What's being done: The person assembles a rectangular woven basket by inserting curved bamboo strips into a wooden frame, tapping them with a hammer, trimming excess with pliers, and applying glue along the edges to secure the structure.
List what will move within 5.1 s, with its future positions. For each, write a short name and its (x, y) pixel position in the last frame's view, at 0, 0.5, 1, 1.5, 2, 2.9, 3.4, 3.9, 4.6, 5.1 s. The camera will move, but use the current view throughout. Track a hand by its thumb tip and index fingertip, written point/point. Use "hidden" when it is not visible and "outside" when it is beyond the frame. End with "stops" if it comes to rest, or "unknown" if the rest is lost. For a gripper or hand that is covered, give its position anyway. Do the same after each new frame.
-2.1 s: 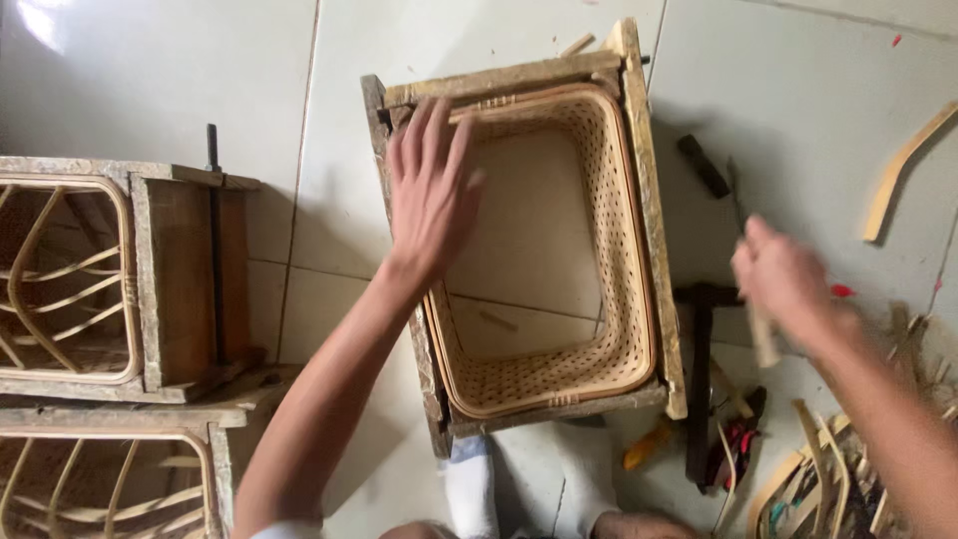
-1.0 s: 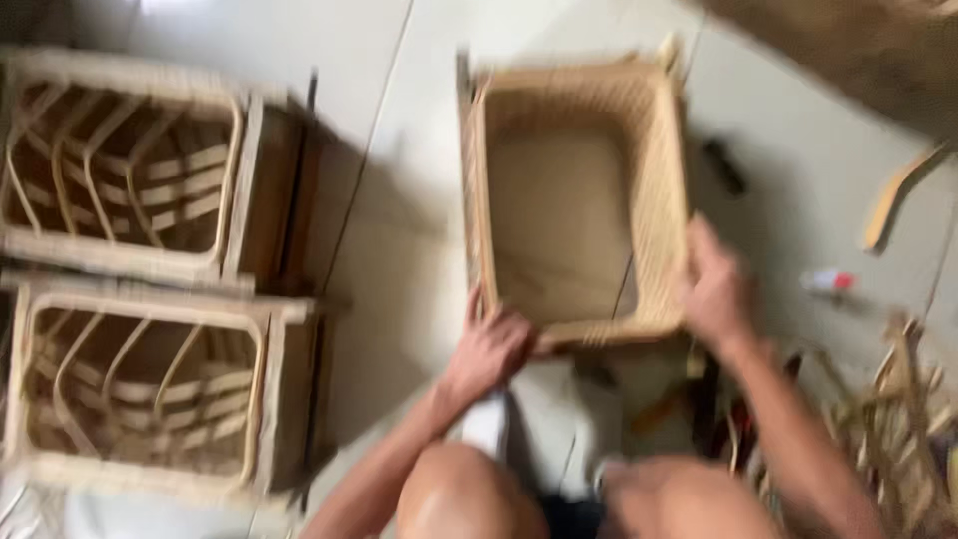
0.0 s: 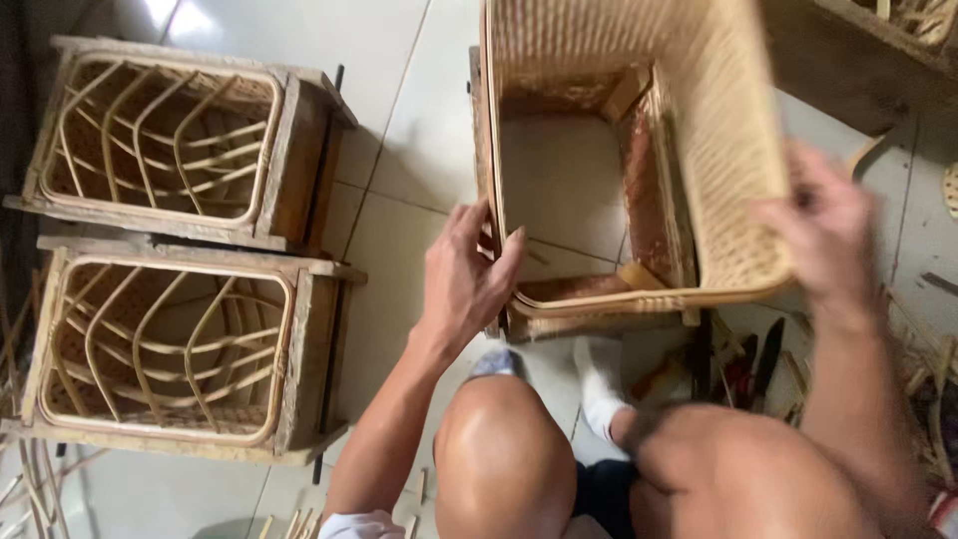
rectangular woven bamboo basket: (629, 135) (814, 197) (767, 99) (588, 91) (686, 71) (543, 187) (546, 179) (544, 180) (549, 155) (549, 153)
left hand: (518, 235)/(501, 201) (537, 279)/(516, 215) (519, 207)/(481, 125) (476, 212)/(447, 163) (393, 191)/(435, 155) (445, 213)/(476, 219) (439, 242)/(445, 229) (479, 252)/(461, 226) (468, 263)/(461, 247) (394, 258)/(417, 242)
right hand: (752, 199)/(755, 141) outside (933, 215)/outside (708, 190)/(728, 140) (826, 168)/(771, 163) (624, 232)/(616, 230) (662, 191)/(656, 175) (626, 215)/(645, 175) (653, 212)/(654, 195) (658, 205)/(655, 194)

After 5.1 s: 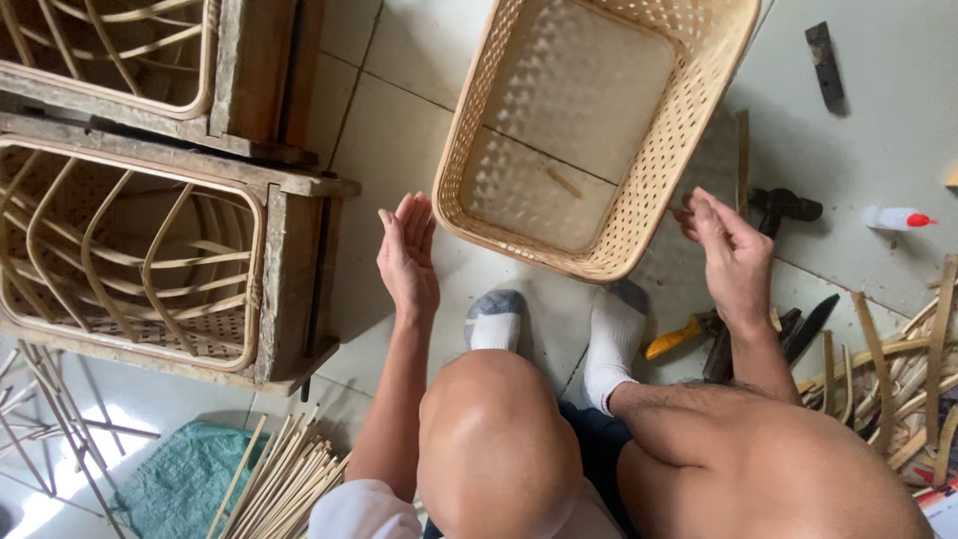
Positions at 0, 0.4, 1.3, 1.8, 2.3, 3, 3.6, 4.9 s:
rectangular woven bamboo basket: (587, 117) (598, 101) (544, 67) (561, 67) (535, 93) (542, 75) (538, 85) (646, 108)
left hand: (383, 218)/(411, 197) (457, 192)/(447, 175) (395, 101)/(375, 86) (417, 128)/(413, 91) (441, 208)/(456, 183) (402, 181)/(417, 161) (477, 164)/(444, 130) (494, 174)/(492, 158)
right hand: (703, 209)/(699, 192) (647, 225)/(668, 181) (738, 202)/(744, 177) (687, 209)/(724, 164) (725, 196)/(681, 177) (660, 267)/(617, 256) (630, 288)/(604, 283) (558, 326)/(550, 322)

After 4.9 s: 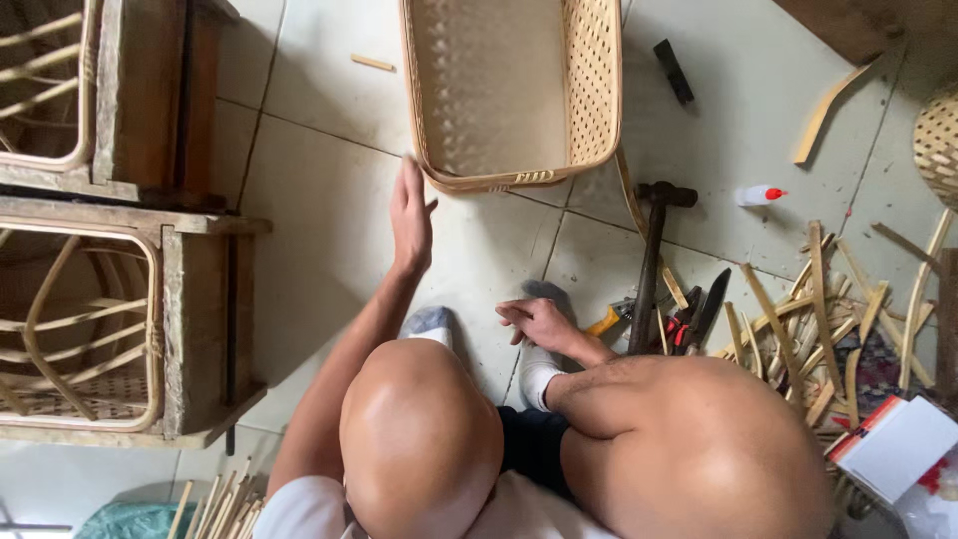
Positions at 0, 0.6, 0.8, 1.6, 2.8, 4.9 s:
rectangular woven bamboo basket: (512, 67) (562, 76) (562, 76) (562, 76) outside outside
left hand: (411, 167)/(412, 156) (451, 282)/(425, 250) (467, 228)/(444, 183) (449, 202)/(396, 152) outside (475, 291)/(467, 252)
right hand: (504, 311)/(498, 309) (515, 315)/(506, 313) (521, 319)/(513, 319) (536, 329)/(528, 331) (538, 311)/(535, 318) unknown

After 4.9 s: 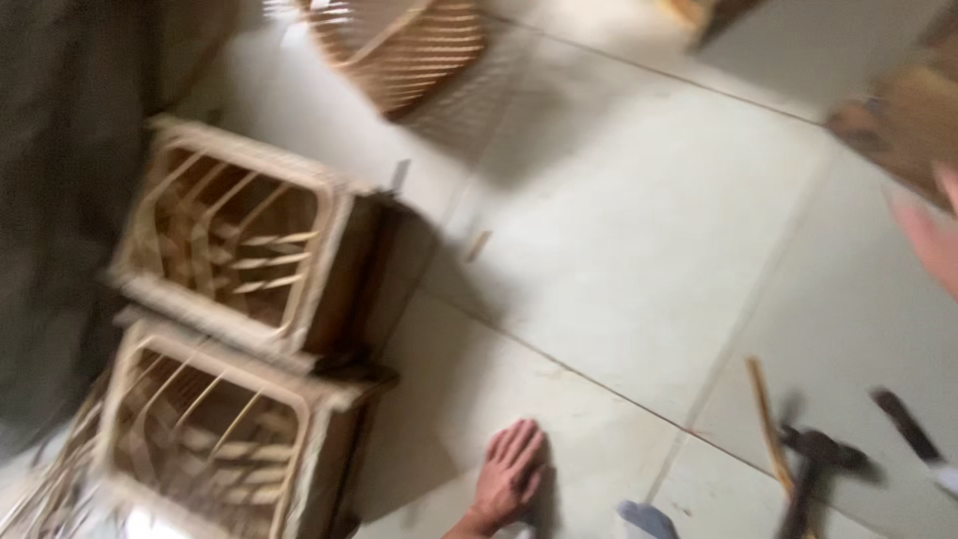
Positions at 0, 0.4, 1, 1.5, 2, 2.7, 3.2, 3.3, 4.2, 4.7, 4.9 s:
brown wooden mold with basket and curved bamboo strips: (906, 127) (930, 127) outside (892, 265) (800, 328) (688, 300) (679, 291) (679, 296) (666, 289) (663, 305) (659, 310)
hammer with dark handle: (805, 487) (805, 487) (805, 487) (805, 487) (805, 487) (805, 487) (805, 487) (805, 487) outside (764, 530) (720, 505)
left hand: (540, 469)/(538, 429) (541, 482)/(528, 433) (539, 495)/(523, 441) (521, 504)/(505, 449) (613, 365)/(641, 310) (604, 412)/(597, 374) (593, 421)/(600, 384) (592, 422)/(603, 389) (543, 367)/(544, 345) (548, 364)/(541, 334) (545, 364)/(535, 332)

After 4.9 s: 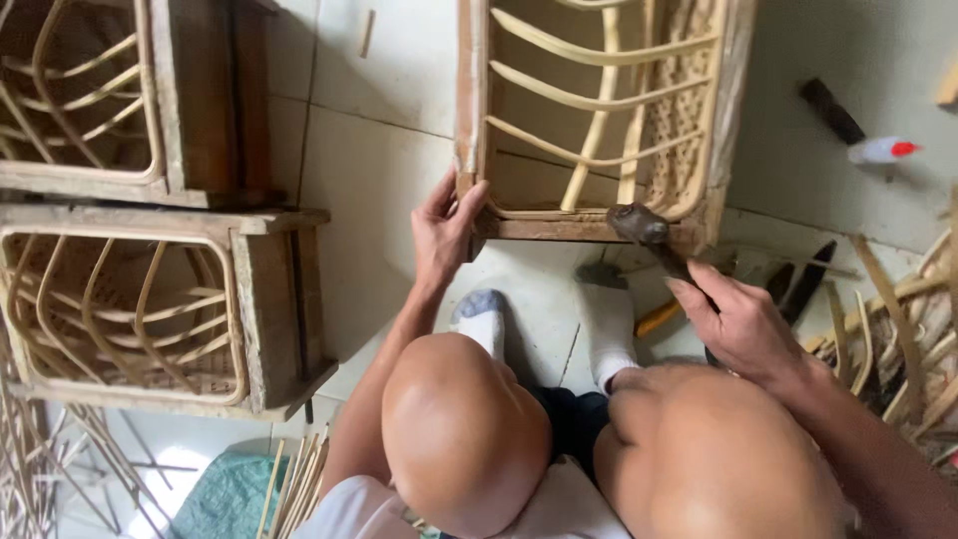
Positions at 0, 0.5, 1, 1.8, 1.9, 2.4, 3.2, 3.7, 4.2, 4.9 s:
brown wooden mold with basket and curved bamboo strips: (599, 90) (610, 96) (605, 57) (587, 59) stops
hammer with dark handle: (681, 277) (599, 263) (494, 174) outside outside outside (508, 83) (801, 105) (778, 237) (653, 257)
left hand: (481, 185)/(464, 155) (437, 181)/(456, 165) (416, 182)/(449, 167) (506, 237)/(500, 195) (505, 236)/(501, 195) (467, 198)/(449, 167) (440, 198)/(449, 178) (527, 245)/(517, 202) (521, 243)/(506, 205) (409, 176)/(412, 150)
right hand: (680, 285)/(684, 264) (606, 275)/(594, 233) (509, 186)/(502, 153) outside outside outside (498, 80)/(504, 93) (762, 82)/(758, 114) (747, 228)/(741, 209) (644, 274)/(644, 230)

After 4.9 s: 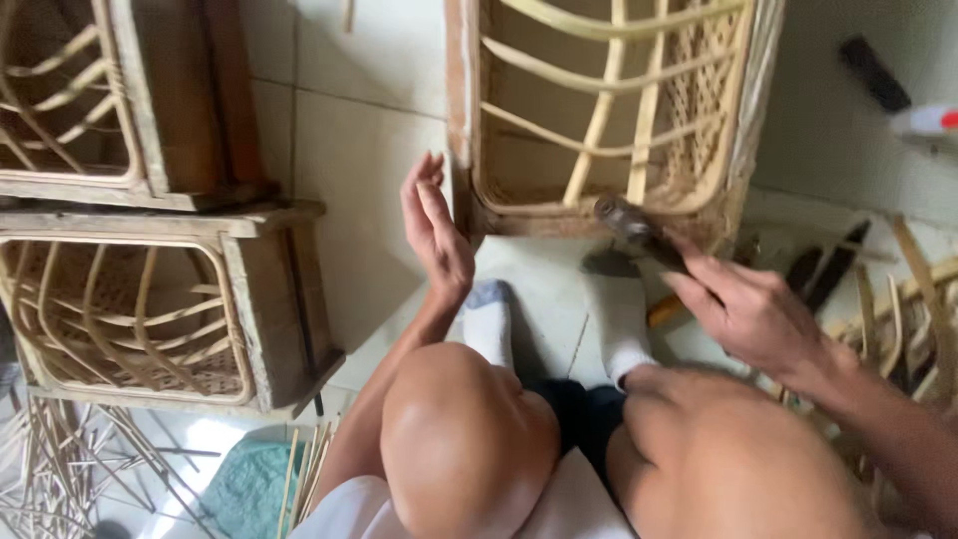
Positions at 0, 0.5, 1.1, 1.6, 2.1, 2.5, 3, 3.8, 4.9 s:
brown wooden mold with basket and curved bamboo strips: (611, 75) (611, 75) (611, 75) (611, 75) (611, 75) (611, 75) (611, 75) (597, 79) (581, 74)
hammer with dark handle: (692, 277) (589, 265) (693, 201) (835, 141) (822, 177) (765, 171) stops
left hand: (426, 186)/(428, 155) (409, 187)/(433, 159) (534, 222)/(507, 168) (548, 231)/(535, 193) (551, 236)/(537, 198) (553, 238)/(538, 203) (548, 247)/(528, 216) (470, 110)/(412, 49) (454, 98)/(431, 78)
right hand: (679, 285)/(680, 238) (577, 275)/(560, 228) (677, 198)/(669, 204) (813, 102)/(803, 127) (805, 146)/(804, 150) (748, 159)/(760, 149) (728, 249)/(730, 222) (717, 306)/(709, 285) (690, 14)/outside

